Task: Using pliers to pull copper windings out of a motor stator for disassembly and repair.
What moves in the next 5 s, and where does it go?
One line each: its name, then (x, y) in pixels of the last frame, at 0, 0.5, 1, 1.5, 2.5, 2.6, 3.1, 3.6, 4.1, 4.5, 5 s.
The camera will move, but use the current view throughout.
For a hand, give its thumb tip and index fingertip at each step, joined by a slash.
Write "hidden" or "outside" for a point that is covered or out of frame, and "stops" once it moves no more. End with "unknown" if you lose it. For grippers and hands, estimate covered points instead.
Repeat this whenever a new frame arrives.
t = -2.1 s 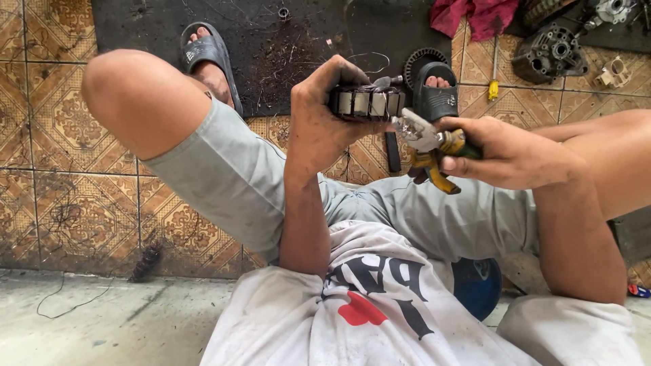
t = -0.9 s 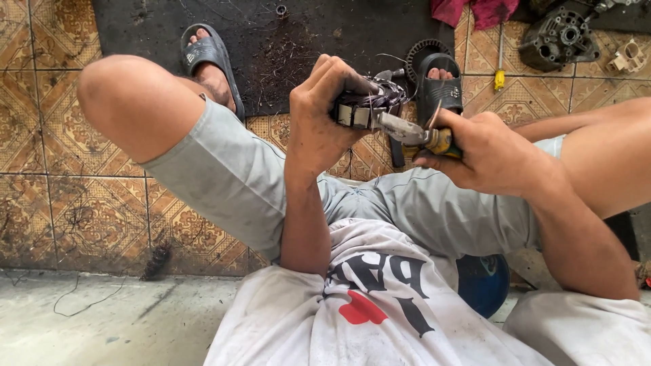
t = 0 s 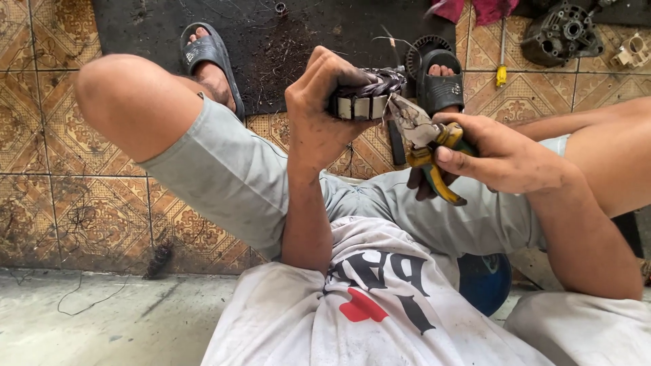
round motor stator with copper windings: (366, 97) (364, 93) (368, 92) (375, 95) (379, 92) (377, 93) (358, 85) (338, 82) (340, 86) (347, 89) (347, 93)
yellow and green handled pliers: (429, 143) (430, 141) (427, 147) (422, 150) (408, 164) (414, 168) (444, 173) (452, 48) (436, 61) (416, 77) (417, 79)
left hand: (398, 107)/(362, 84) (384, 89)/(365, 90) (380, 96)/(368, 98) (384, 97)/(369, 101) (383, 111)/(361, 105) (381, 114)/(361, 106) (366, 94)/(347, 93) (379, 97)/(329, 77) (379, 105)/(334, 78) (381, 101)/(338, 85) (383, 104)/(340, 88)
right hand: (439, 155)/(418, 146) (442, 157)/(428, 149) (446, 162)/(422, 152) (424, 170)/(415, 150) (402, 191)/(396, 157) (423, 190)/(400, 157) (458, 200)/(440, 154) (453, 75)/(486, 53) (445, 91)/(445, 48) (417, 100)/(425, 63) (425, 106)/(426, 63)

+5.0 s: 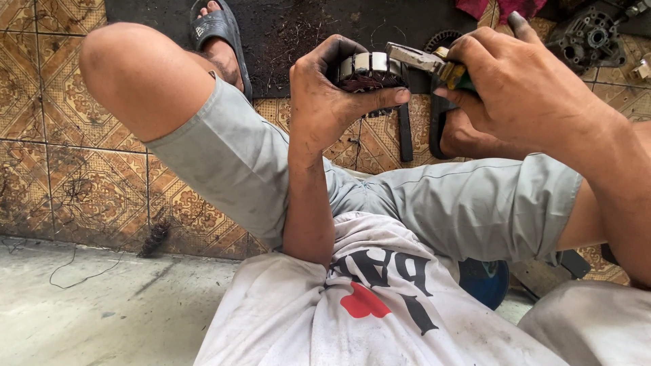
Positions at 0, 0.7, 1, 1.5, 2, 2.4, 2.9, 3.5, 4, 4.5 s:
round motor stator with copper windings: (371, 77) (372, 69) (368, 87) (374, 64) (380, 90) (401, 69) (380, 62) (376, 62) (376, 56) (335, 32)
yellow and green handled pliers: (442, 70) (446, 77) (454, 86) (460, 62) (454, 95) (501, 61) (460, 60) (458, 60) (457, 90) (442, 73)
left hand: (409, 92)/(364, 71) (411, 82)/(364, 66) (404, 102)/(370, 76) (391, 63)/(377, 32) (368, 82)/(370, 40) (420, 72)/(408, 33) (399, 60)/(383, 21) (407, 62)/(379, 26) (388, 50)/(373, 13) (315, 21)/(317, 10)
right hand: (448, 100)/(454, 53) (457, 105)/(459, 66) (446, 121)/(456, 81) (458, 86)/(478, 53) (455, 127)/(443, 99) (494, 95)/(514, 65) (457, 82)/(475, 51) (479, 89)/(488, 63) (442, 124)/(451, 94) (432, 105)/(450, 83)

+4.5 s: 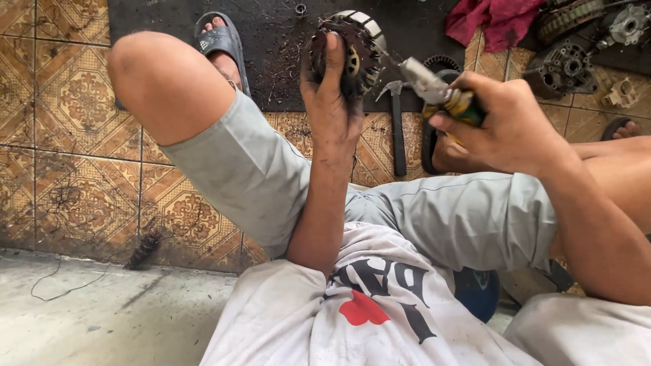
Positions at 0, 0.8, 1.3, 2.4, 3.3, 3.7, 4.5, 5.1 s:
round motor stator with copper windings: (347, 55) (374, 83) (362, 67) (363, 57) (374, 65) (393, 74) (379, 73) (393, 65)
yellow and green handled pliers: (442, 96) (439, 135) (442, 117) (551, 37) (437, 81) (456, 69) (461, 78) (449, 74)
left hand: (331, 44)/(330, 35) (377, 69)/(376, 43) (352, 50)/(363, 33) (342, 37)/(365, 23) (382, 65)/(362, 33) (410, 93)/(394, 48) (392, 80)/(371, 38) (410, 76)/(390, 44)
right hand: (434, 124)/(450, 104) (442, 159)/(437, 140) (438, 139)/(443, 126) (546, 16)/(561, 4) (429, 100)/(451, 99) (443, 86)/(463, 82) (456, 106)/(450, 81) (445, 98)/(460, 81)

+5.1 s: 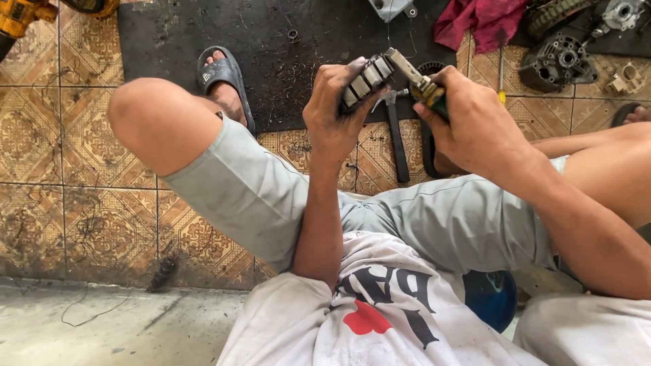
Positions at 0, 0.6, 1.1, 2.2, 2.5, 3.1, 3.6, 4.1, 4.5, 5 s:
round motor stator with copper windings: (364, 84) (386, 96) (362, 85) (370, 89) (365, 114) (369, 117) (377, 104) (370, 89) (360, 83) (358, 79)
yellow and green handled pliers: (421, 85) (441, 95) (428, 89) (429, 92) (429, 117) (419, 121) (421, 102) (420, 102) (416, 97) (415, 101)
left hand: (382, 92)/(358, 66) (391, 116)/(389, 79) (384, 97)/(354, 63) (384, 101)/(363, 73) (357, 125)/(356, 78) (344, 99)/(403, 66) (355, 83)/(402, 99) (362, 80)/(388, 75) (366, 78)/(362, 61) (389, 87)/(344, 48)
right hand: (420, 108)/(433, 90) (433, 117)/(440, 111) (422, 115)/(438, 95) (425, 116)/(438, 96) (424, 141)/(429, 121) (414, 145)/(415, 132) (410, 124)/(417, 111) (413, 126)/(432, 118) (413, 115)/(427, 101) (403, 127)/(430, 104)

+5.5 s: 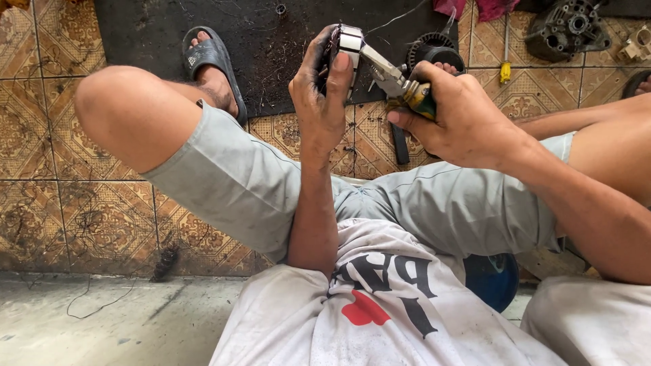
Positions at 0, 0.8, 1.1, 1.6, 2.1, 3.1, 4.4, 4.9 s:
round motor stator with copper windings: (340, 59) (343, 69) (345, 64) (348, 67) (361, 62) (377, 98) (372, 81) (376, 84)
yellow and green handled pliers: (404, 88) (401, 129) (391, 108) (399, 76) (404, 72) (437, 66) (429, 67) (431, 66)
left hand: (341, 58)/(343, 32) (363, 97)/(319, 25) (353, 94)/(336, 24) (340, 76)/(330, 45) (385, 67)/(347, 26) (344, 50)/(394, 78) (376, 80)/(353, 58) (383, 74)/(362, 52)
right hand: (389, 114)/(414, 99) (392, 143)/(387, 140) (382, 126)/(405, 113) (425, 105)/(420, 74) (403, 85)/(421, 80) (463, 83)/(455, 57) (452, 106)/(453, 67) (439, 88)/(449, 63)

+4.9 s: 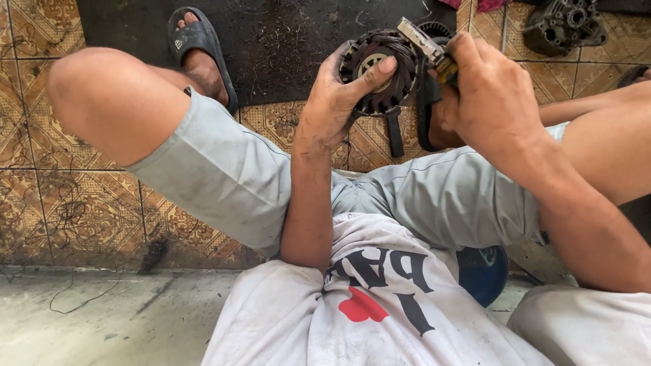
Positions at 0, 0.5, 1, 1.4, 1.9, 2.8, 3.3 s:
round motor stator with copper windings: (377, 72) (372, 46) (387, 70) (380, 61) (371, 63) (383, 69) (379, 106)
yellow and green handled pliers: (434, 55) (441, 48) (464, 41) (447, 58) (438, 65) (450, 53) (434, 96)
left hand: (387, 62)/(362, 38) (369, 43)/(372, 37) (375, 77)/(388, 37) (409, 72)/(380, 62) (400, 69)/(373, 61) (409, 86)/(388, 59) (396, 126)/(382, 99)
right hand: (442, 78)/(453, 51) (428, 68)/(452, 50) (441, 48)/(461, 33) (435, 82)/(457, 56) (439, 83)/(452, 62) (468, 74)/(474, 42) (435, 116)/(443, 89)

